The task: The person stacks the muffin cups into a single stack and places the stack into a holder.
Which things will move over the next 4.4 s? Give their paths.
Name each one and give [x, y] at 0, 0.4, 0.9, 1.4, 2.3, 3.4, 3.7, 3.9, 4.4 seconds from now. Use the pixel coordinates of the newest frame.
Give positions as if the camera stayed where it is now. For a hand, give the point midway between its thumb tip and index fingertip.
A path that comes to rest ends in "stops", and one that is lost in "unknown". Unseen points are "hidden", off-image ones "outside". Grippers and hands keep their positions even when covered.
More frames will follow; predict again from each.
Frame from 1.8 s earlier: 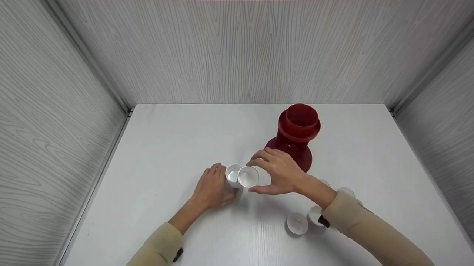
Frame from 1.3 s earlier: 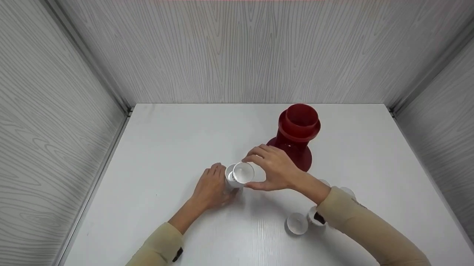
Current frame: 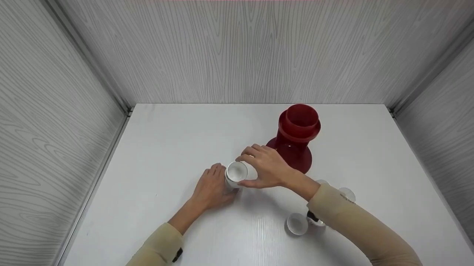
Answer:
right hand: [235, 168] [233, 169] [232, 169] [233, 170] [233, 169] [254, 170] [262, 174] [268, 178] [281, 187]

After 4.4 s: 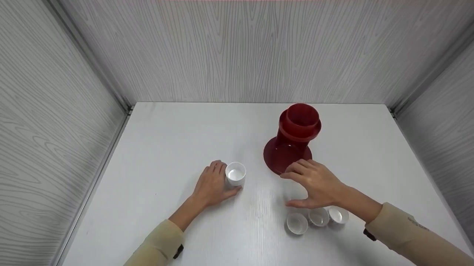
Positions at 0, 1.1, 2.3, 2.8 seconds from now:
right hand: [281, 186] [294, 211] [292, 219] [294, 220]

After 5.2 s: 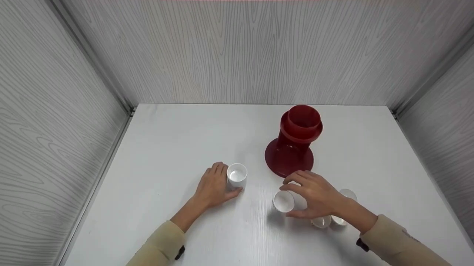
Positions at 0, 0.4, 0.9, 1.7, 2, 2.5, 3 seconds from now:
white paper muffin cup: [284, 201] [277, 191] [268, 182] [252, 172] [246, 169] [240, 169] [238, 172]
right hand: [281, 198] [274, 188] [265, 179] [248, 169] [243, 166] [237, 167] [235, 169]

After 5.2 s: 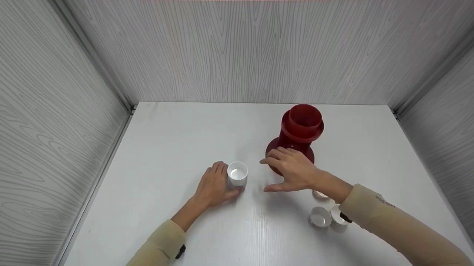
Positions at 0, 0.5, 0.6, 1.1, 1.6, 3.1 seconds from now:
right hand: [260, 173] [277, 178] [281, 179] [301, 182] [315, 180] [321, 185]

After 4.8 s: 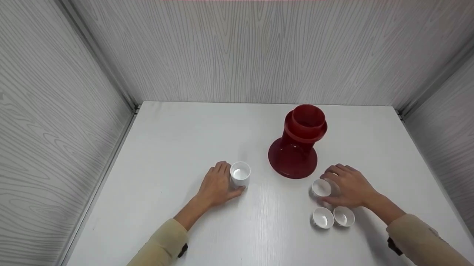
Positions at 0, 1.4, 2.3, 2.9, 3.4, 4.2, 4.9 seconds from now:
white paper muffin cup: [321, 188] [299, 173] [281, 170] [266, 167] [256, 164] [246, 166] [243, 168]
right hand: [317, 186] [295, 170] [278, 167] [263, 165] [253, 162] [243, 163] [240, 166]

